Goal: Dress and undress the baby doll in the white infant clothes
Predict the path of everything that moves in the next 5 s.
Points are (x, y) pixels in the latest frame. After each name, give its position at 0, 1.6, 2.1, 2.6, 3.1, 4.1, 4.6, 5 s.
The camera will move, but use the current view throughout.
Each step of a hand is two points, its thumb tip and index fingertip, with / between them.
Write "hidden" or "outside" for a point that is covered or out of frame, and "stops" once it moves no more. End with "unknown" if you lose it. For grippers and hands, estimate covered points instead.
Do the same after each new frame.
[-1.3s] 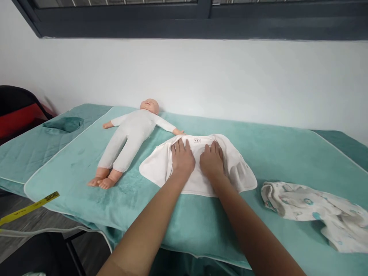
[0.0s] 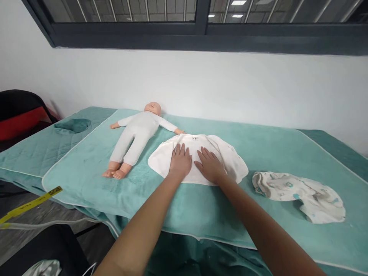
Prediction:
left hand: (191, 157)/(188, 149) (155, 153)/(158, 152) (156, 153)/(158, 152) (156, 153)/(158, 153) (156, 153)/(158, 152) (173, 164)/(171, 153) (164, 159)/(162, 157) (150, 149)/(147, 142)
right hand: (196, 162)/(198, 153) (235, 158)/(236, 164) (248, 143)/(249, 148) (248, 145)/(252, 149) (220, 151)/(221, 144) (184, 146)/(186, 143) (188, 144)/(186, 144) (189, 143)/(186, 143)

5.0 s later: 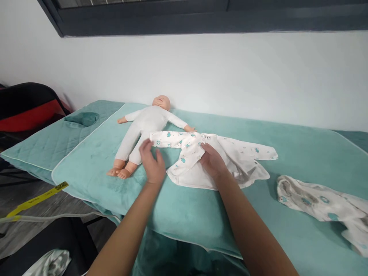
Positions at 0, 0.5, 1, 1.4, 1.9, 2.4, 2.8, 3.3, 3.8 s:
left hand: (157, 148)/(155, 141) (170, 153)/(172, 149) (174, 173)/(176, 162) (165, 171)/(167, 164) (160, 171)/(160, 161) (168, 175)/(174, 178) stops
right hand: (201, 143)/(197, 143) (196, 148)/(195, 135) (181, 156)/(183, 142) (174, 148)/(176, 138) (170, 152)/(173, 141) (195, 156)/(199, 146) (213, 153)/(210, 146) (222, 147)/(223, 140) (238, 143)/(242, 147)

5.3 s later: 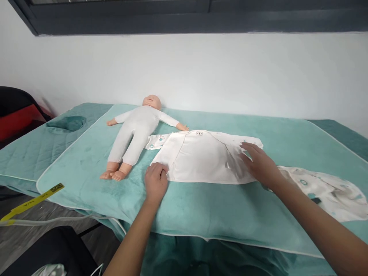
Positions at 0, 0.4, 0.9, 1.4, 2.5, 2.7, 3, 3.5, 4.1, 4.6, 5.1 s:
right hand: (241, 155)/(238, 147) (221, 163)/(221, 149) (228, 172)/(225, 159) (231, 184)/(226, 180) (196, 155)/(199, 144) (191, 161)/(193, 149) (186, 165)/(189, 152) (182, 169)/(185, 154) (180, 199)/(176, 177) (201, 169)/(205, 153) (179, 160)/(185, 147)

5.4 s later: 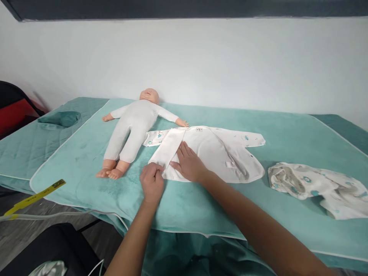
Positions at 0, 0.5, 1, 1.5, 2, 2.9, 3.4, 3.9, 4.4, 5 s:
left hand: (156, 171)/(163, 173) (157, 171)/(164, 173) (157, 171)/(164, 174) (157, 172)/(164, 174) (157, 171)/(164, 173) (157, 172)/(163, 174) (157, 172)/(163, 174) (155, 173)/(163, 175) (118, 150)/(126, 142) (124, 120)/(131, 119)
right hand: (171, 164)/(176, 147) (186, 150)/(192, 138) (171, 170)/(176, 152) (165, 194)/(168, 168) (184, 145)/(188, 136) (164, 182)/(168, 162) (198, 148)/(199, 140) (209, 157)/(214, 145) (195, 159)/(195, 148) (139, 105)/(153, 102)

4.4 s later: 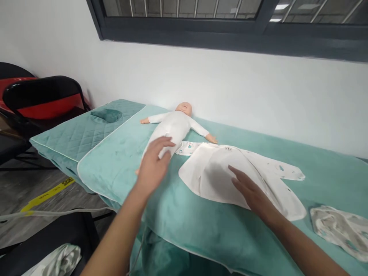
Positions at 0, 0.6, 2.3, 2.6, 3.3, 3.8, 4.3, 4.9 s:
white printed infant shirt: (229, 176) (229, 176) (229, 176) (229, 176) (210, 177) (209, 175) (210, 175) (205, 173)
baby doll: (173, 130) (174, 125) (241, 166) (240, 167) (247, 168) (247, 169) (249, 170) (245, 166)
left hand: (167, 154)/(175, 149) (164, 126)/(168, 127) (226, 175)/(226, 155) (221, 166)/(223, 155) (203, 155)/(203, 154) (196, 152)/(196, 148) (207, 152)/(208, 152) (201, 150)/(199, 150)
right hand: (232, 179)/(229, 168) (177, 116)/(187, 115) unknown

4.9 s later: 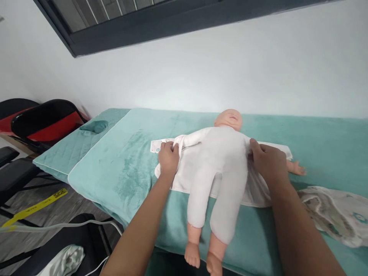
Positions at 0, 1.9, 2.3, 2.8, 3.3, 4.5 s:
white printed infant shirt: (185, 167) (195, 146) (194, 157) (193, 157) (190, 159) (190, 161)
baby doll: (223, 154) (209, 153) (203, 158) stops
left hand: (176, 145)/(175, 145) (213, 162)/(220, 162) (159, 153)/(157, 147) (152, 157)/(153, 147) (177, 190)/(179, 180) (188, 184)/(193, 181)
right hand: (251, 140)/(252, 160) (218, 156)/(218, 154) (217, 156)/(217, 154) (216, 156)/(216, 152) (217, 155)/(216, 151) (217, 157)/(214, 148)

